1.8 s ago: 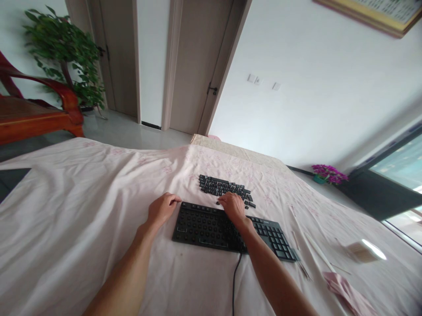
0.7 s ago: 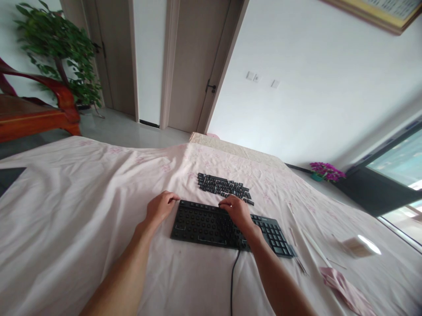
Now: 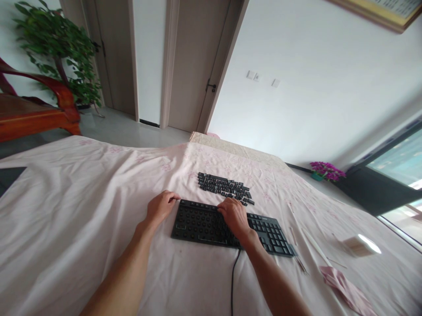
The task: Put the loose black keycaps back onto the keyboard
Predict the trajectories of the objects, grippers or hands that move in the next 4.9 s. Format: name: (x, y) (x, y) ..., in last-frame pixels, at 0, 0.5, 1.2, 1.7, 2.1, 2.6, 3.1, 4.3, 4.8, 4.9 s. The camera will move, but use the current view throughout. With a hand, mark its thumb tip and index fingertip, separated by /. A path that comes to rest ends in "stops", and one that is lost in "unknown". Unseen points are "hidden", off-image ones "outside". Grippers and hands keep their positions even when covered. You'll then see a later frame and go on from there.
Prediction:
right hand: (220, 208)/(218, 209) (221, 209)/(218, 209) (222, 210)/(218, 210) (222, 209)/(218, 208) (222, 209)/(218, 208) (222, 208)/(219, 207) (222, 209)/(219, 208) (225, 219)/(218, 207) (227, 217)/(217, 208) (229, 214)/(219, 206)

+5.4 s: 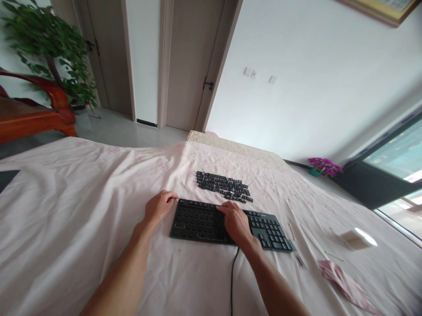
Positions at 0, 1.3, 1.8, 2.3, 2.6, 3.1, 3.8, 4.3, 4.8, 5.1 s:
black keycap: hidden (220, 199) (221, 199) (221, 199) (223, 201) (223, 208) stops
right hand: (227, 212)/(217, 207) (222, 198)/(221, 199) (223, 199)/(221, 199) (223, 198)/(222, 199) (227, 200)/(224, 201) (226, 207)/(222, 208) (225, 212)/(223, 213) (228, 218)/(221, 208) (227, 217)/(221, 211) (231, 211)/(223, 210)

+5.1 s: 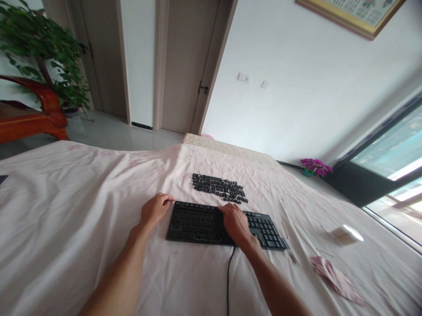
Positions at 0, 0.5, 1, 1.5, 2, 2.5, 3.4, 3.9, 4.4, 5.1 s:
black keycap: hidden (225, 199) (223, 199) (220, 201) (219, 202) (223, 204) (222, 209) (222, 209) (222, 210) hidden
right hand: (226, 211)/(218, 210) (231, 202)/(227, 200) (225, 198)/(225, 201) (220, 199)/(219, 200) (221, 201)/(219, 202) (225, 203)/(222, 202) (224, 208)/(222, 213) (224, 213)/(223, 216) (225, 216)/(221, 216) (232, 198)/(231, 201)

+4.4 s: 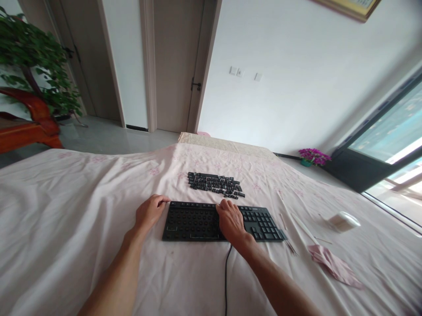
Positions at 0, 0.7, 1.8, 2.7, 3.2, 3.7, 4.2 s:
black keycap: (226, 196) (226, 195) (219, 199) (221, 199) (224, 205) stops
right hand: (221, 213)/(218, 212) (228, 194)/(227, 197) (221, 199)/(220, 200) (223, 197)/(221, 199) (227, 204)/(224, 206) (227, 205)/(226, 209) (226, 206)/(226, 211)

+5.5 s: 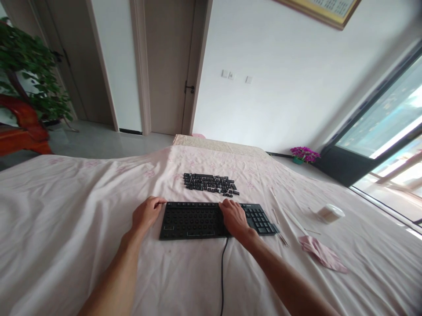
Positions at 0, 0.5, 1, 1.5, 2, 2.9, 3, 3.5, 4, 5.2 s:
black keycap: hidden hidden hidden hidden (225, 194) (225, 194) (225, 194) (220, 198) (220, 198) (224, 205)
right hand: (225, 209)/(220, 208) (221, 205)/(220, 207) (222, 203)/(220, 203) (221, 205)/(220, 209) (223, 210)/(219, 207) (231, 193)/(228, 194) (228, 193)/(226, 195) (222, 196)/(221, 197) (221, 198)/(220, 198) (225, 203)/(223, 206)

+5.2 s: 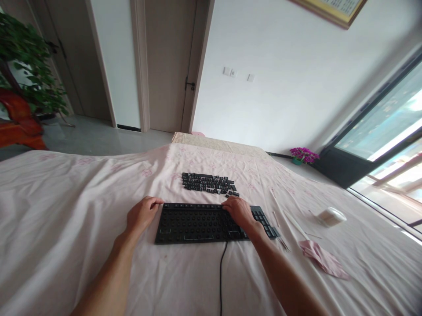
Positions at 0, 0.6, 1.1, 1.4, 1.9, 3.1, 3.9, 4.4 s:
right hand: (224, 206)/(223, 208) (228, 211)/(223, 207) (226, 206)/(224, 211) (228, 212)/(223, 210) (228, 211)/(222, 207) (226, 206)/(223, 208) (229, 213)/(223, 210) (227, 212)/(222, 207)

